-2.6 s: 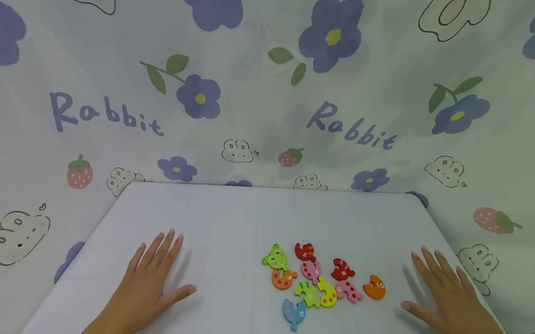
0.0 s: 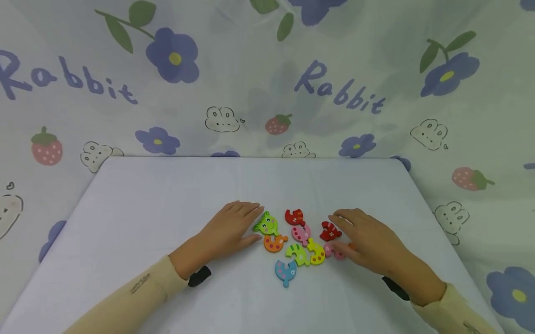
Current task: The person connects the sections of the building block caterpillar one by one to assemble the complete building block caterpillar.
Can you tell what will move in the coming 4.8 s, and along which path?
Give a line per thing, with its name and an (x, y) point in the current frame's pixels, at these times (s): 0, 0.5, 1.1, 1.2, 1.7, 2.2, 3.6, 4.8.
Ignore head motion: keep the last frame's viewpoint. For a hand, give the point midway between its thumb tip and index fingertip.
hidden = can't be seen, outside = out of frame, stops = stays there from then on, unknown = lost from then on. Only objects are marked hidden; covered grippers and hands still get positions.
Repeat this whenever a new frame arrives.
green caterpillar head block: (267, 224) (269, 226) (252, 224) (247, 225) (236, 238) (228, 241) (222, 242) (222, 242)
red number 2 block: (294, 217) (294, 217) (294, 217) (294, 217) (294, 217) (294, 217) (290, 212) (255, 221)
left hand: (257, 226) (263, 229) (244, 228) (240, 229) (227, 244) (219, 246) (214, 244) (212, 244)
right hand: (328, 236) (317, 237) (314, 239) (313, 238) (303, 227) (290, 206) (285, 216) (250, 227)

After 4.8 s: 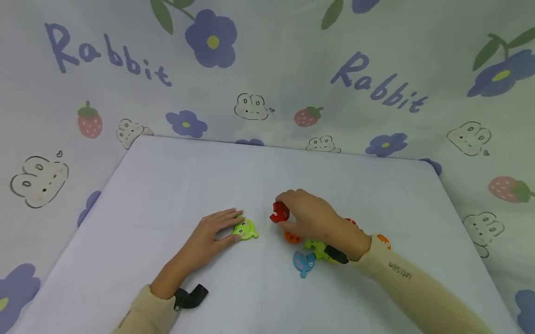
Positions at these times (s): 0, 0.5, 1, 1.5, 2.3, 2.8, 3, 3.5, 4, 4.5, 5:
red number 2 block: (280, 212) (263, 232) (260, 234) (259, 235) (260, 232) stops
pink spotted block: (322, 228) (322, 228) (322, 228) (322, 228) (322, 228) (322, 228) (322, 228) (322, 228) (323, 224) (323, 220) (326, 212)
green striped block: (316, 247) (316, 247) (316, 247) (316, 247) (316, 247) (316, 247) (316, 247) (316, 247) (318, 248) (321, 249) (323, 234)
right hand: (274, 218) (255, 237) (252, 239) (253, 239) (256, 236) (280, 226) (292, 223) (307, 226) (297, 254) (309, 255) (317, 236)

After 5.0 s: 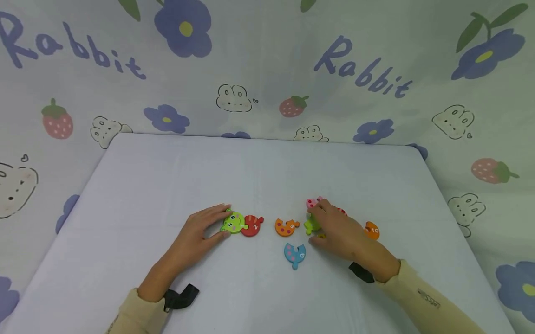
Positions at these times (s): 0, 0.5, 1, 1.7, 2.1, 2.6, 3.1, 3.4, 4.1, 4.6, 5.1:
pink spotted block: (314, 204) (316, 201) (316, 202) (316, 202) (316, 202) (316, 202) (315, 203) (312, 202) (271, 214) (260, 220) (272, 213)
right hand: (306, 229) (305, 228) (304, 228) (299, 234) (305, 236) (315, 218) (310, 207) (308, 206) (262, 217) (253, 224) (263, 217)

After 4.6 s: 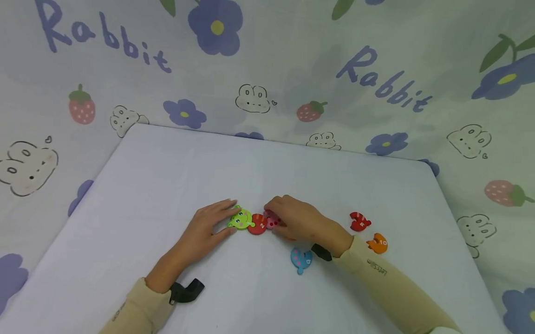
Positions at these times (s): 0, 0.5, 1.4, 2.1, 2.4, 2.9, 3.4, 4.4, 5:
red number 2 block: (257, 224) (257, 224) (257, 224) (252, 228) (250, 229) stops
orange spotted block: (295, 231) (295, 231) (300, 232) (281, 235) (277, 235) (264, 232) (260, 237) stops
pink spotted block: (272, 220) (283, 214) (300, 211) stops
right hand: (263, 224) (274, 218) (294, 238) (276, 240) (270, 236) (256, 236) (255, 241) (266, 235) (302, 214)

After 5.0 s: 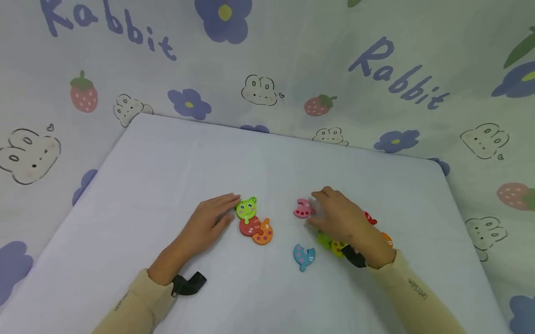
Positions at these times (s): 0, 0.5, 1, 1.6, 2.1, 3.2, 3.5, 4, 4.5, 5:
green caterpillar head block: (247, 209) (247, 209) (247, 209) (247, 209) (247, 209) (247, 209) (251, 206) (255, 203) stops
pink spotted block: (303, 209) (304, 210) (299, 210) (292, 214) (281, 217) (273, 224) stops
left hand: (231, 210) (239, 221) stops
right hand: (306, 211) (299, 214) (292, 214) (284, 219) (273, 221) (262, 227) (265, 226) (263, 230) (277, 226) (305, 212)

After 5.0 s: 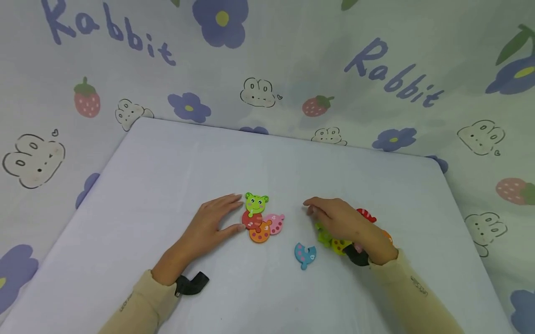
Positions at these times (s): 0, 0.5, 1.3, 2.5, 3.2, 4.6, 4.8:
green striped block: (323, 233) (323, 233) (325, 233) (324, 229) (324, 228) (294, 219) (287, 217)
right hand: (305, 211) (320, 220) (319, 238) (316, 233) (316, 233) (286, 224) (280, 222)

